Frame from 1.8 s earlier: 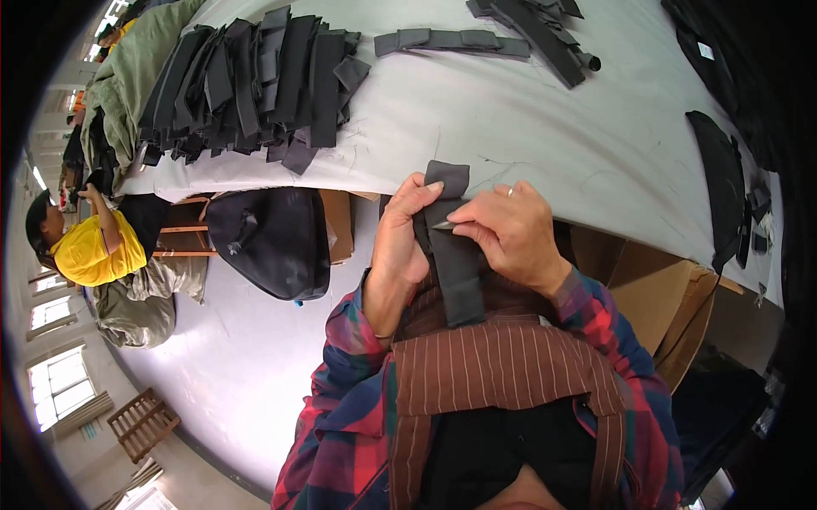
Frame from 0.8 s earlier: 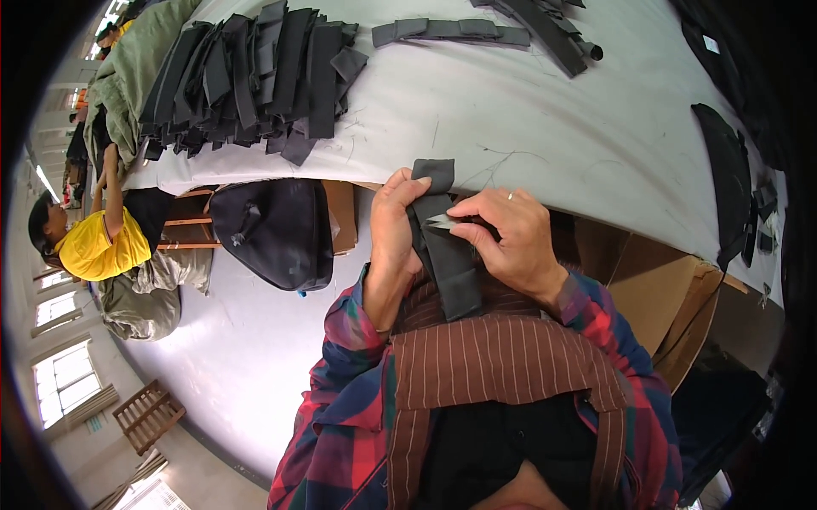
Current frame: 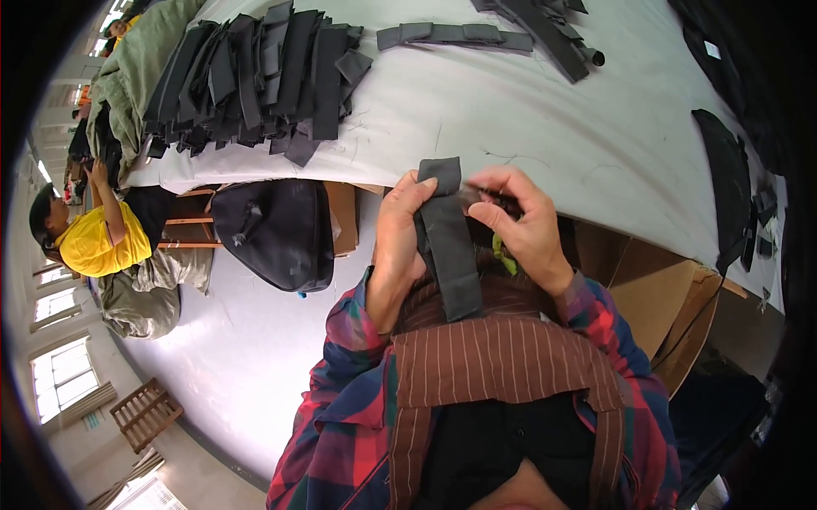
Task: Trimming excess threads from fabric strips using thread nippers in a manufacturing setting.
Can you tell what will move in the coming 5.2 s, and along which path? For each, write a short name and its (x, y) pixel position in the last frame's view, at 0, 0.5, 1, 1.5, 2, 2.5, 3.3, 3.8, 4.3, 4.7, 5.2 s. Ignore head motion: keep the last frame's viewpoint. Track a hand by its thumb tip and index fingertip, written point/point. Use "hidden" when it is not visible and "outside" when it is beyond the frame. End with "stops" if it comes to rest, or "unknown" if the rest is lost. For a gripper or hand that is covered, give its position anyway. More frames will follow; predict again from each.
dark gray looped fabric strip: (447, 238) (470, 233) (447, 210) (432, 147) (407, 159) (393, 163) (399, 159) (409, 164) (413, 169) (432, 180) (448, 201)
black thread nippers with green tassel: (489, 199) (528, 171) (505, 179) (494, 191) (488, 208) (495, 179) (466, 172) (459, 175) (475, 162) (473, 146) (490, 137)
left hand: (430, 179)/(442, 177) (447, 232)/(466, 215) (437, 241)/(455, 191) (418, 180)/(409, 143) (387, 146)/(375, 126) (401, 158)/(349, 115) (433, 177)/(363, 120) (449, 188)/(377, 126) (405, 160)/(366, 114) (426, 165)/(406, 130) (454, 193)/(441, 150)
right hand: (465, 216)/(471, 195) (498, 184)/(504, 189) (475, 201)/(469, 159) (479, 193)/(481, 183) (489, 194)/(483, 184) (480, 186)/(481, 160) (470, 184)/(464, 164) (464, 185)/(458, 169) (481, 164)/(473, 154) (476, 152)/(469, 132) (470, 149)/(471, 125)

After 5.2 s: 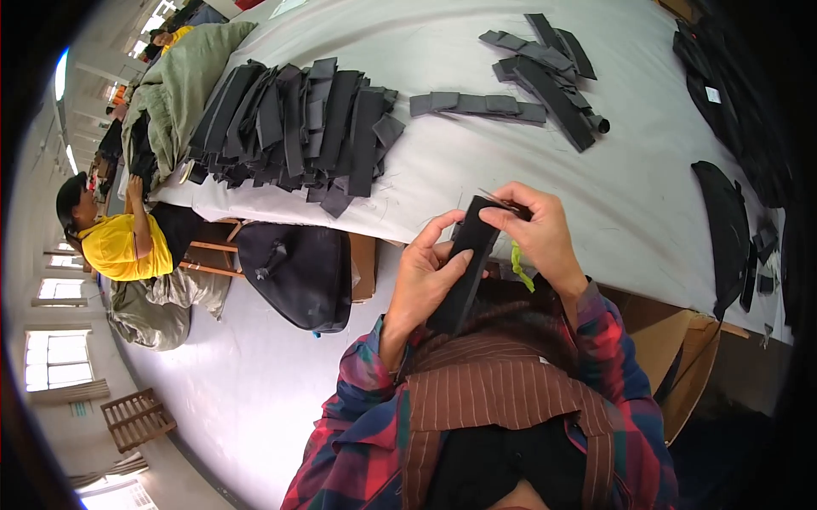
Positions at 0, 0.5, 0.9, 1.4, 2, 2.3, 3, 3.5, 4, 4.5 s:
dark gray looped fabric strip: (466, 261) (455, 245) (452, 240) (442, 222) stops
black thread nippers with green tassel: (506, 207) (465, 273) (476, 261) (459, 253) (468, 263) (456, 255) (490, 261) (471, 253) stops
left hand: (471, 255)/(463, 215) (437, 225)/(439, 207) (429, 223)/(430, 208) (429, 206)/(418, 202) (431, 208)/(418, 203) (423, 208)/(408, 203) (420, 208)/(404, 208) stops
right hand: (488, 217)/(490, 196) (477, 256)/(456, 249) (481, 252)/(460, 247) (456, 258)/(454, 244) (460, 265)/(465, 251) (451, 259)/(456, 242) (469, 276)/(476, 252) (470, 260)/(475, 251) (470, 255)/(477, 247) (469, 254)/(475, 249)

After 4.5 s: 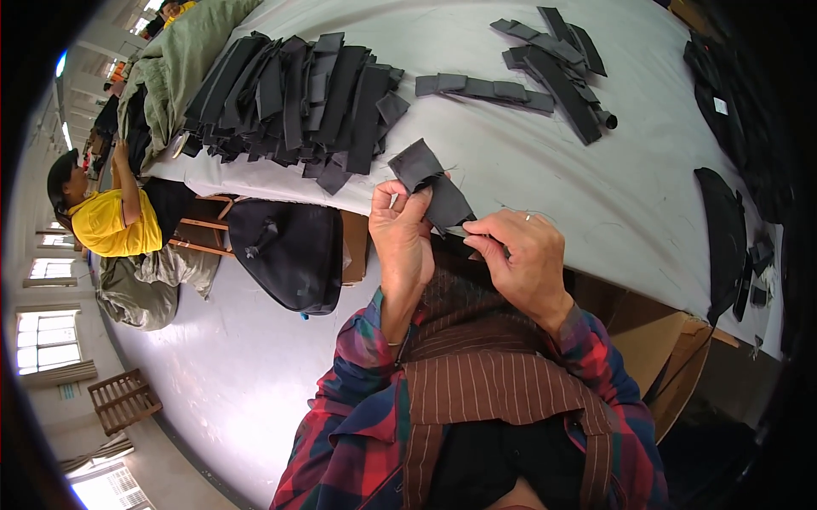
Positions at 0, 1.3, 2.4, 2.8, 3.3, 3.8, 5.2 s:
dark gray looped fabric strip: (442, 203) (469, 228) (455, 224) (460, 228) (462, 227) (466, 225) (431, 174)
black thread nippers with green tassel: (475, 235) (503, 191) (499, 212) (476, 218) (474, 218) (491, 200) (518, 186)
left hand: (423, 189)/(407, 189) (459, 228)/(458, 212) (451, 224)/(449, 179) (459, 230)/(457, 185) (462, 230)/(462, 185) (464, 233)/(451, 196) (436, 211)/(428, 191)
right hand: (471, 237)/(477, 232) (497, 193)/(496, 182) (495, 218)/(497, 210) (475, 226)/(477, 213) (476, 225)/(475, 213) (481, 196)/(487, 185) (503, 198)/(499, 172)

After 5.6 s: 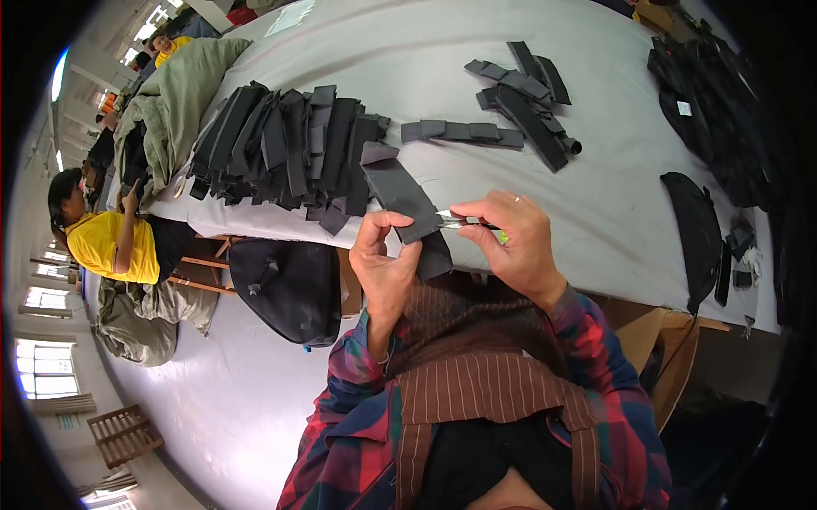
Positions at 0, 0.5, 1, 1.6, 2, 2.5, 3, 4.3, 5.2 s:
dark gray looped fabric strip: (408, 209) (408, 189) (423, 193) (427, 184) (436, 184) (434, 181) (437, 196) (434, 189) (443, 192)
black thread nippers with green tassel: (468, 222) (499, 183) (467, 204) (463, 198) (467, 199) (482, 201) (464, 226) (479, 189) (463, 195)
left hand: (417, 235)/(408, 221) (420, 214)/(408, 203) (414, 212)/(405, 199) (429, 206)/(420, 190) (436, 211)/(431, 189) (433, 202)/(415, 187) (422, 208)/(428, 198) (432, 216)/(429, 200) (444, 228)/(442, 208)
right hand: (466, 227)/(462, 210) (484, 185)/(473, 163) (465, 211)/(457, 197) (462, 209)/(461, 192) (462, 206)/(467, 194) (459, 212)/(463, 204) (455, 227)/(450, 216) (473, 190)/(474, 183) (463, 199)/(460, 186)

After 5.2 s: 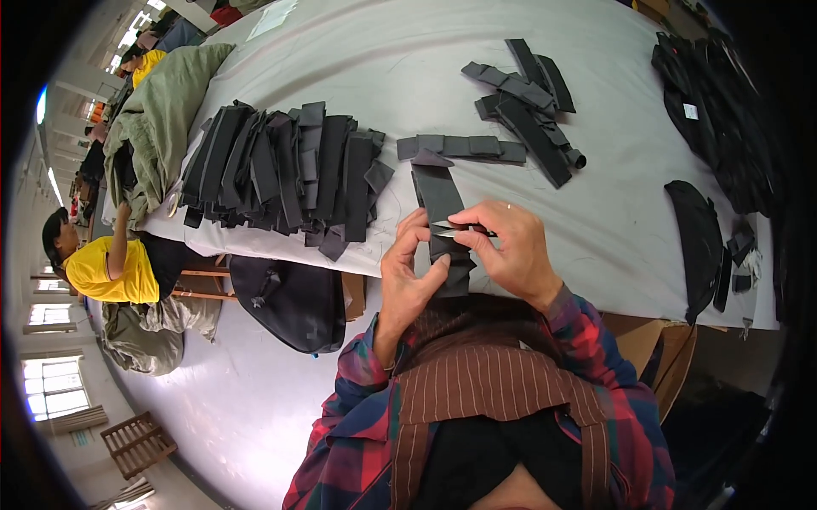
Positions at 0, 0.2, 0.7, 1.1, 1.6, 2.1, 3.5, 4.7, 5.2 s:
dark gray looped fabric strip: (443, 223) (445, 224) (438, 219) (439, 220) (445, 219) (448, 217) (453, 239) (458, 243) (457, 244)
black thread nippers with green tassel: (465, 229) (463, 234) (464, 231) (462, 233) (463, 235) (484, 217) (508, 225) (498, 245) (486, 248)
left hand: (445, 260)/(442, 240) (445, 261)/(443, 241) (440, 257)/(438, 239) (439, 261)/(436, 242) (440, 264)/(436, 243) (457, 257)/(452, 235) (461, 232)/(452, 213) (463, 237)/(453, 221) (460, 239)/(451, 220)
right hand: (464, 233)/(461, 220) (462, 239)/(460, 227) (463, 235)/(463, 225) (461, 237)/(461, 228) (458, 240)/(461, 229) (468, 227)/(475, 194) (498, 236)/(500, 216) (498, 246)/(494, 240) (484, 247)/(480, 245)

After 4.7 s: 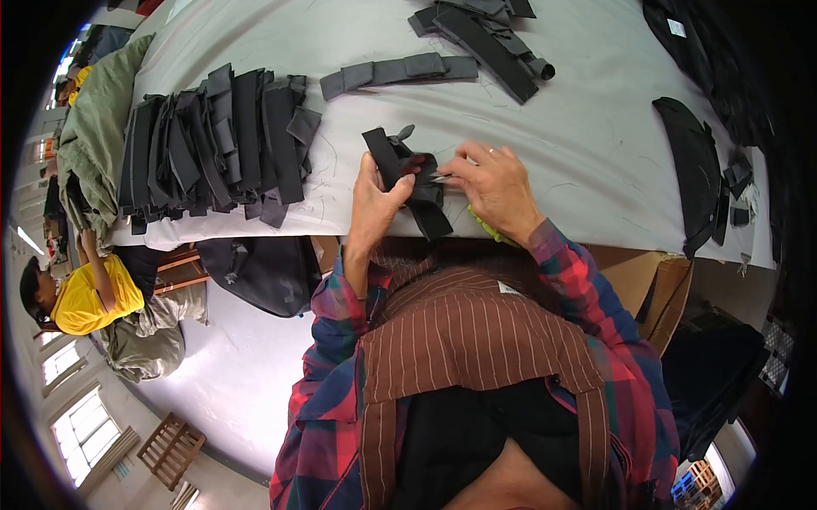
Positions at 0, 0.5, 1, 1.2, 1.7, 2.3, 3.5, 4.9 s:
dark gray looped fabric strip: (408, 181) (408, 182) (409, 181) (409, 182) (409, 182) (406, 180) (302, 189) (311, 192)
black thread nippers with green tassel: (456, 177) (443, 182) (441, 181) (441, 182) (440, 181) (440, 180) (371, 209) (428, 245)
left hand: (413, 174)/(400, 157) (410, 176)/(397, 156) (411, 175)/(397, 157) (411, 174)/(397, 158) (409, 175)/(397, 157) (405, 174)/(393, 155) (304, 178)/(288, 163) (312, 180)/(289, 160)
right hand: (456, 178)/(450, 173) (440, 182)/(436, 179) (438, 183)/(437, 182) (437, 183)/(434, 180) (439, 184)/(437, 182) (434, 182)/(433, 176) (375, 204)/(345, 194) (392, 257)/(395, 255)

